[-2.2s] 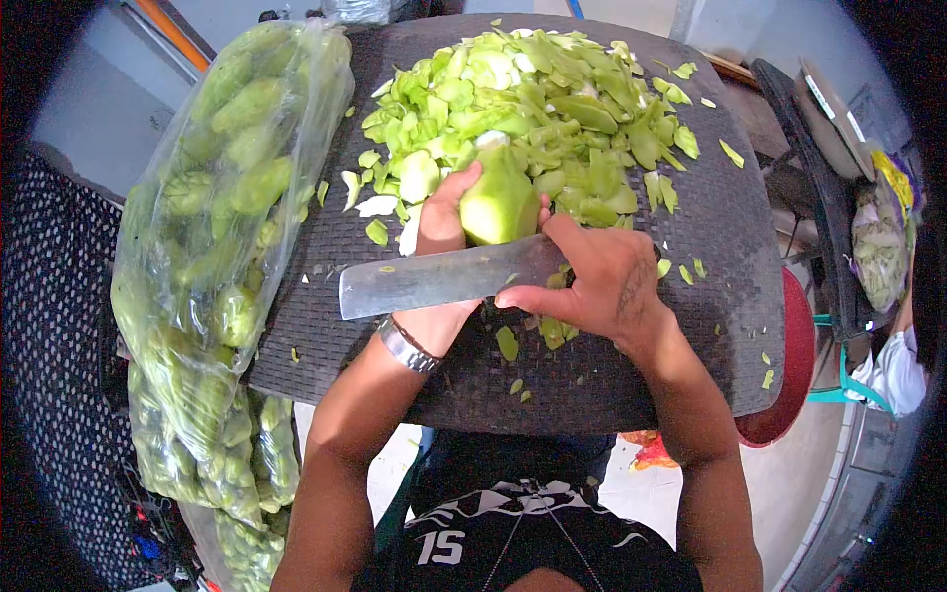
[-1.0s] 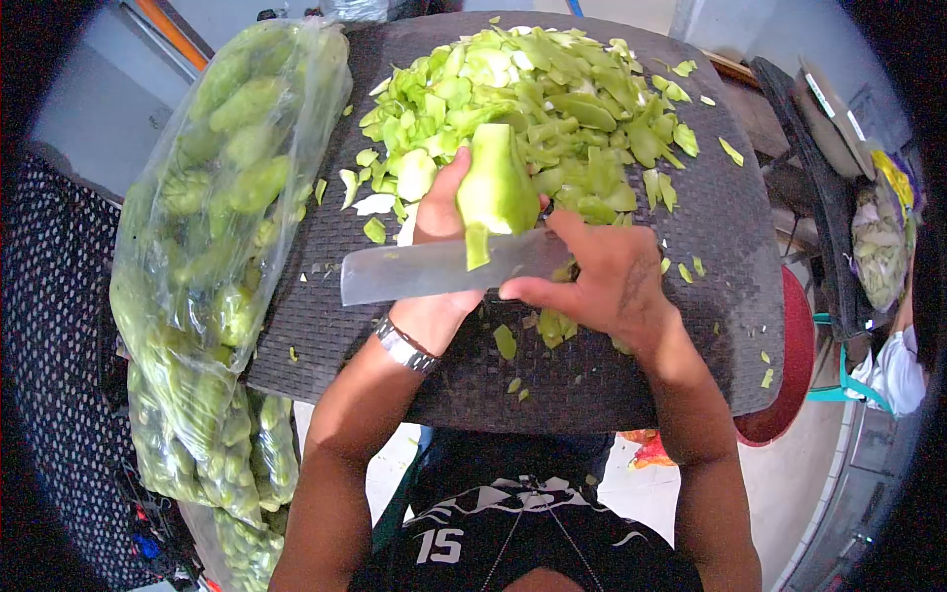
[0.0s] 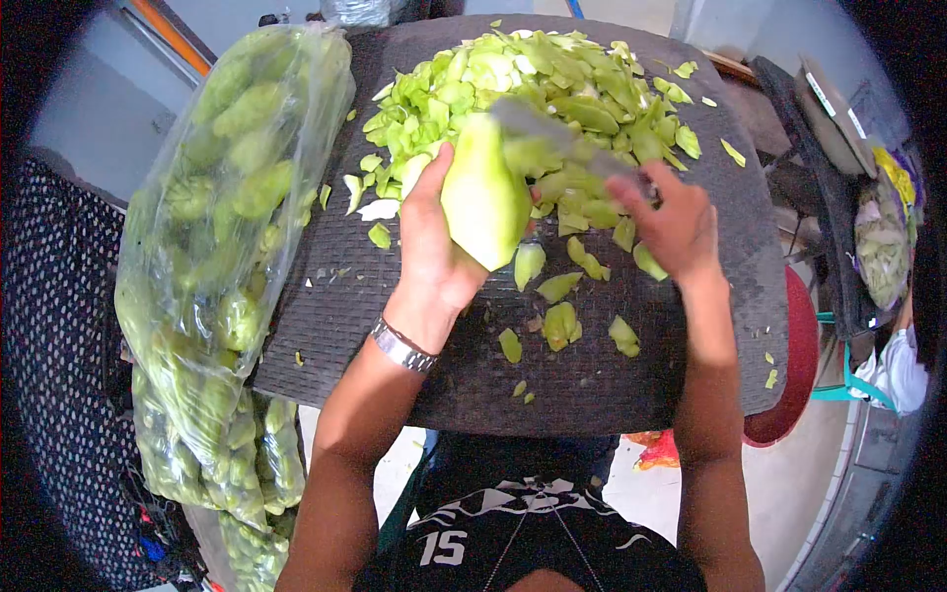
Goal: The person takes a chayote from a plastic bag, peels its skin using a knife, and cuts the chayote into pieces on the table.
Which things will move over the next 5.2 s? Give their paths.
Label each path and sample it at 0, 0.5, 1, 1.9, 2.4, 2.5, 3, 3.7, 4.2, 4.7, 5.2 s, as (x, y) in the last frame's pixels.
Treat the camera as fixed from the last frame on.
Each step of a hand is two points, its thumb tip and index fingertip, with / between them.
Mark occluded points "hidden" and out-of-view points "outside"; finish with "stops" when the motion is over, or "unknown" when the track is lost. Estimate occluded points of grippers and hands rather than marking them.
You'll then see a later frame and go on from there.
large steel knife with black handle: (574, 148) (479, 262) (574, 139) (514, 209) (584, 177) (554, 179) (617, 148) (519, 205) (498, 254) (498, 247) (583, 166)
peeled chayote / chayote half: (485, 195) (490, 189) (493, 194) (504, 207) (495, 200) (514, 222) (501, 197) (488, 197) (511, 200) (506, 195) (511, 215)
left hand: (446, 146)/(498, 143) (448, 150)/(501, 154) (459, 147)/(510, 145) (464, 158)/(515, 159) (460, 156)/(510, 155) (484, 168)/(533, 169) (515, 176)/(504, 157) (460, 152)/(496, 152) (478, 159)/(533, 172) (460, 148)/(515, 157) (478, 159)/(534, 173)
right hand: (606, 186)/(639, 188) (507, 294)/(548, 233) (603, 189)/(636, 188) (551, 242)/(591, 214) (606, 205)/(642, 189) (584, 209)/(622, 186) (640, 173)/(672, 190) (552, 237)/(595, 217) (528, 284)/(575, 233) (540, 267)/(582, 224) (609, 198)/(643, 190)

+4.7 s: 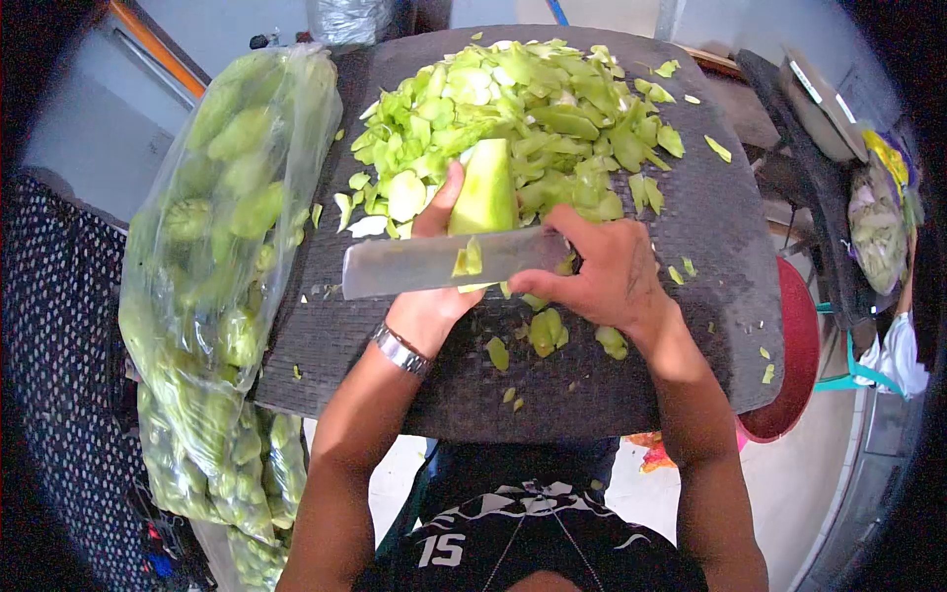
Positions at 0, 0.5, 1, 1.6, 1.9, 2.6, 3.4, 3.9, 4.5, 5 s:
large steel knife with black handle: (476, 258) (559, 174) (599, 138) (550, 171) (506, 190) (492, 362) (459, 384) (474, 387) (474, 383) (481, 363)
peeled chayote / chayote half: (484, 207) (490, 226) (480, 200) (467, 212) (470, 222) (449, 329) (452, 362) (449, 387) (454, 388) (471, 361)
left hand: (437, 164)/(492, 170) (455, 174)/(511, 184) (453, 166)/(502, 162) (420, 157)/(472, 163) (400, 168)/(471, 168) (394, 283)/(450, 281) (376, 315)/(447, 314) (364, 351)/(448, 336) (350, 343)/(450, 338) (337, 346)/(338, 308)
right hand: (517, 276)/(559, 231) (585, 204)/(622, 193) (619, 152)/(578, 214) (532, 224)/(542, 241) (470, 314)/(504, 258) (514, 426)/(506, 402) (483, 449)/(502, 400) (490, 444)/(504, 409) (492, 439)/(496, 398) (508, 417)/(539, 385)

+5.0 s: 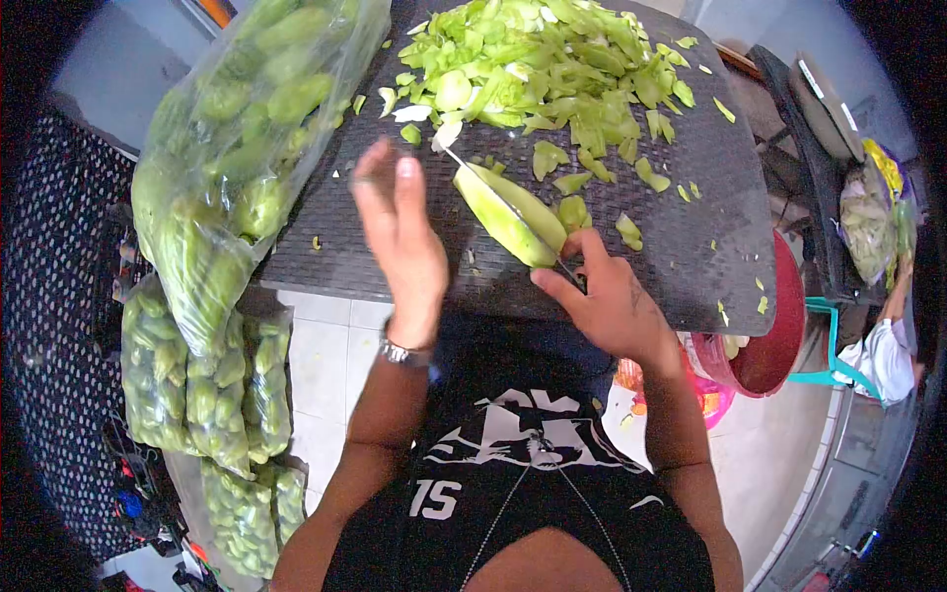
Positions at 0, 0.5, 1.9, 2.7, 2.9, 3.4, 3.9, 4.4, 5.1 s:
large steel knife with black handle: (521, 219) (541, 239) (541, 230) (535, 223) (545, 234) (547, 231) (550, 225) (530, 221) (620, 93)
peeled chayote / chayote half: (512, 216) (525, 236) (533, 234) (535, 227) (530, 235) (529, 233) (514, 268) (487, 276) (493, 145)
left hand: (405, 159)/(401, 142) (515, 264)/(522, 209) (541, 255)/(514, 219) (533, 261)/(572, 211) (533, 270)/(563, 184) (528, 259)/(537, 180) (525, 285)/(511, 245) (481, 266)/(441, 236) (454, 95)/(509, 96)
right hand: (544, 271)/(571, 249) (569, 267)/(584, 259) (574, 249)/(596, 241) (549, 262)/(568, 224) (586, 271)/(591, 257) (594, 270)/(600, 258) (582, 252)/(597, 259) (528, 292)/(537, 283) (609, 121)/(589, 134)

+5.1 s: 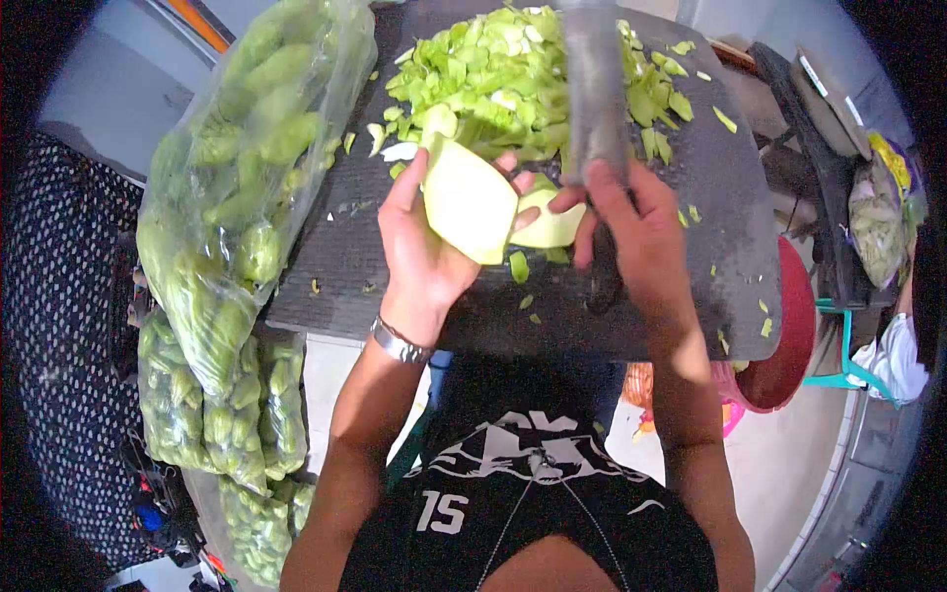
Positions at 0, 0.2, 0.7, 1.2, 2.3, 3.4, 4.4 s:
large steel knife with black handle: (598, 133) (596, 89) (480, 146) (489, 105) (563, 112) (493, 169) (503, 135)
peeled chayote / chayote half: (468, 200) (479, 127) (493, 114) (520, 124) (462, 122) (418, 120) (420, 123)
left hand: (423, 151)/(482, 144) (441, 83)/(487, 84) (444, 93)/(486, 85) (466, 91)/(501, 83) (414, 86)/(462, 78) (368, 92)/(413, 78) (373, 94)/(412, 84)
right hand: (584, 168)/(566, 180) (585, 137)/(574, 134) (495, 192)/(547, 103) (514, 152)/(558, 101) (582, 145)/(576, 158) (532, 209)/(514, 155) (532, 184)/(524, 125)

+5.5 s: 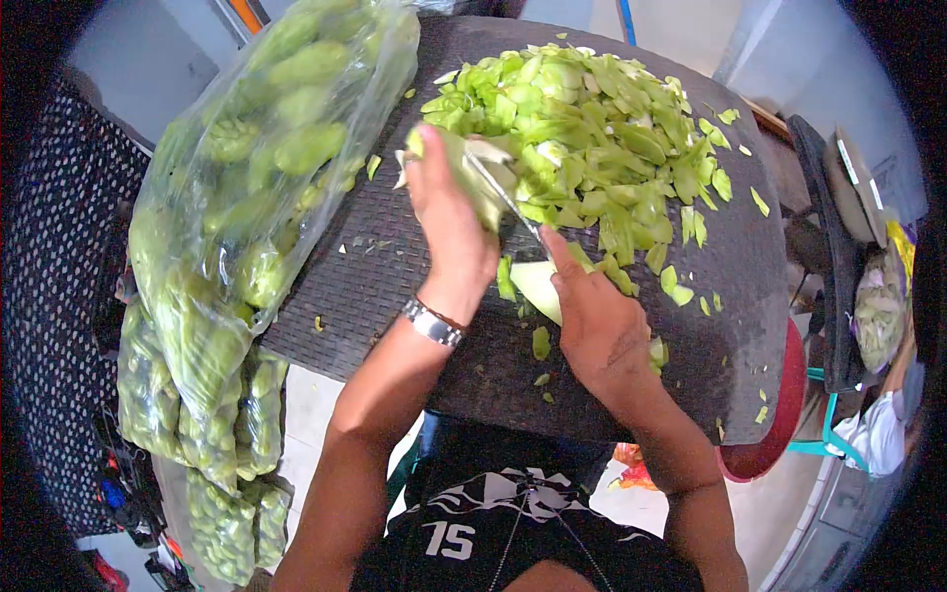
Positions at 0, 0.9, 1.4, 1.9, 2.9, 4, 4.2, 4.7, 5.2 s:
large steel knife with black handle: (521, 216) (554, 235) (552, 236) (544, 243) (612, 233) (662, 224) (665, 224) (636, 202) (698, 206)
peeled chayote / chayote half: (463, 176) (467, 172) (477, 173) (474, 172) (499, 182) (511, 188) (510, 177) (831, 402) hidden
peeled chayote half: (547, 290) (547, 290) (547, 290) (547, 290) (547, 290) (547, 290) (547, 290) (560, 292) (571, 293)
left hand: (416, 132)/(456, 133) (431, 121)/(467, 125) (444, 122)/(486, 127) (430, 124)/(482, 127) (482, 164)/(512, 147) (507, 145)/(525, 154) (505, 140)/(528, 145) (860, 305)/(848, 320) (577, 321)/(590, 263)
right hand: (568, 292)/(548, 232) (587, 292)/(580, 225) (583, 295)/(578, 224) (574, 299)/(563, 232) (622, 243)/(612, 205) (672, 225)/(663, 187) (673, 223)/(667, 187) (645, 227)/(632, 200) (677, 224)/(678, 206)

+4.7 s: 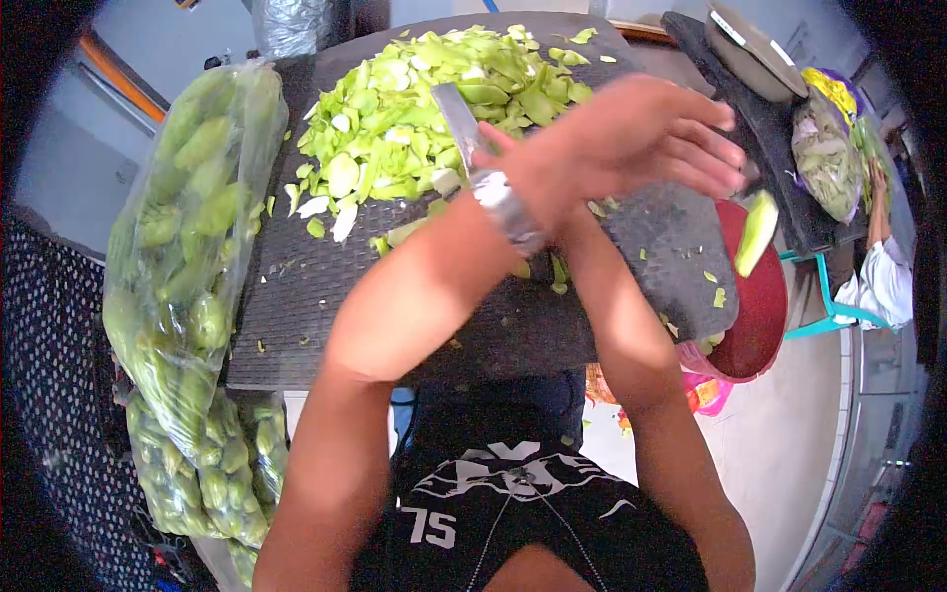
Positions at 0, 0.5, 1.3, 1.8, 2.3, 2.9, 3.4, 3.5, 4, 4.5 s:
large steel knife with black handle: (471, 142) (512, 114) (402, 207) (403, 199) (464, 136) (476, 151) (463, 147) (454, 161) (412, 231) (411, 236)
peeled chayote half: (449, 247) (455, 246) (430, 204) (435, 217) (420, 218) (435, 208) (357, 166) (354, 168) (342, 186) (338, 182)
left hand: (722, 107)/(730, 138) (454, 265)/(451, 211) (431, 203)/(420, 171) (448, 225)/(438, 187) (433, 220)/(432, 189) (417, 219)/(420, 178) (322, 149)/(343, 138) (313, 152)/(341, 141) (295, 164)/(326, 151) (293, 161)/(324, 147)
right hand: (483, 158)/(472, 143) (494, 139)/(496, 124) (412, 231)/(454, 155) (415, 220)/(453, 164) (486, 151)/(511, 169) (500, 141)/(527, 192) (474, 148)/(457, 198) (452, 177)/(449, 202) (414, 255)/(407, 195) (410, 253)/(408, 200)

